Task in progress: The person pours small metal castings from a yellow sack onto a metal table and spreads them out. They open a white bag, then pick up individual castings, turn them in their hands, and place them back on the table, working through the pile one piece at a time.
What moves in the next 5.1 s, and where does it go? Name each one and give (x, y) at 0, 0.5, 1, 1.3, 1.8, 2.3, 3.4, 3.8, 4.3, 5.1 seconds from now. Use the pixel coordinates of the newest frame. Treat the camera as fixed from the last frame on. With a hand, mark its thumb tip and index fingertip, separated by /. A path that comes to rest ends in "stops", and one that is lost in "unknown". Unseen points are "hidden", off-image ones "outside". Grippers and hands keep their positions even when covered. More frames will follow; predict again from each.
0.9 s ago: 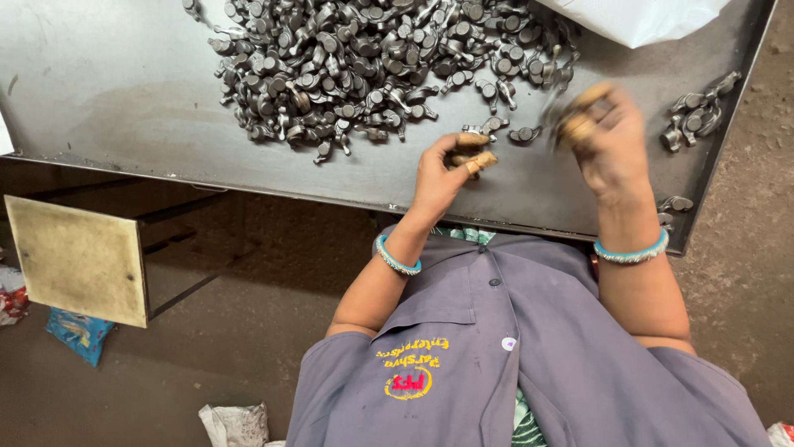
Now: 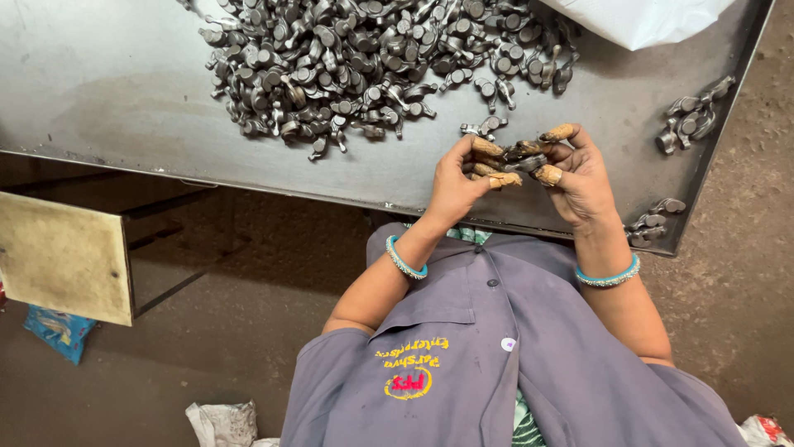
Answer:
small metal casting: (527, 155) (513, 165) hidden hidden hidden hidden hidden hidden hidden hidden
small metal casting: (493, 124) (493, 124) (480, 129) (506, 138) (514, 157) hidden hidden hidden hidden hidden
small metal casting: (474, 130) (474, 130) (474, 130) (474, 130) (474, 130) (474, 130) (553, 75) hidden hidden hidden
bunch of small metal castings: (349, 125) (349, 125) (349, 125) (349, 125) (349, 125) (349, 125) (366, 132) (421, 119) (496, 111) (480, 114)
small metal casting: hidden hidden hidden hidden hidden hidden (486, 90) (481, 93) (547, 138) (506, 173)
left hand: (505, 176)/(496, 154) (491, 170)/(486, 161) (469, 151)/(454, 130) (488, 165)/(477, 136) (486, 166)/(488, 155) (389, 134)/(356, 113) (368, 170)/(338, 118) (421, 167)/(391, 117) (493, 151)/(463, 94) (479, 168)/(480, 156)
right hand: (543, 168)/(557, 133) (525, 164)/(523, 152) (507, 139)/(482, 118) (516, 138)/(517, 119) (531, 141)/(521, 137) (520, 120)/(540, 85) (548, 103)/(548, 77) (487, 96)/(489, 80) (563, 138)/(568, 119) (521, 166)/(522, 159)

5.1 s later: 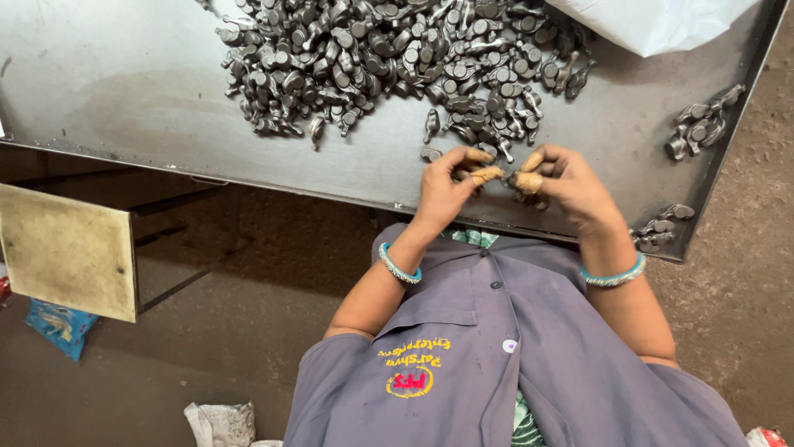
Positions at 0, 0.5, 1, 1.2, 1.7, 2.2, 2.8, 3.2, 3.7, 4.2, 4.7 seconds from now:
small metal casting: hidden (509, 154) (540, 155) (530, 130) hidden hidden hidden hidden hidden hidden hidden
small metal casting: (431, 154) (428, 156) (426, 159) (425, 160) (443, 165) (463, 166) (491, 167) stops
small metal casting: hidden hidden hidden hidden (515, 149) (521, 158) (536, 163) hidden hidden hidden hidden
small metal casting: hidden hidden hidden hidden hidden hidden hidden (518, 132) (526, 166) (539, 153) hidden
left hand: (486, 173)/(487, 161) (475, 166)/(471, 143) (484, 170)/(471, 135) (451, 164)/(438, 130) (459, 177)/(447, 152) (505, 179)/(499, 159) (485, 163)/(484, 158) (464, 163)/(463, 144) (465, 163)/(462, 143) (468, 160)/(460, 143) (465, 168)/(466, 146)
right hand: (527, 172)/(529, 165) (509, 159)/(523, 143) (552, 142)/(558, 123) (517, 140)/(543, 111) (499, 158)/(513, 134) (537, 160)/(535, 143) (542, 153)/(549, 146) (517, 149)/(517, 115) (534, 167)/(545, 158) (561, 142)/(575, 145) (524, 139)/(541, 122)

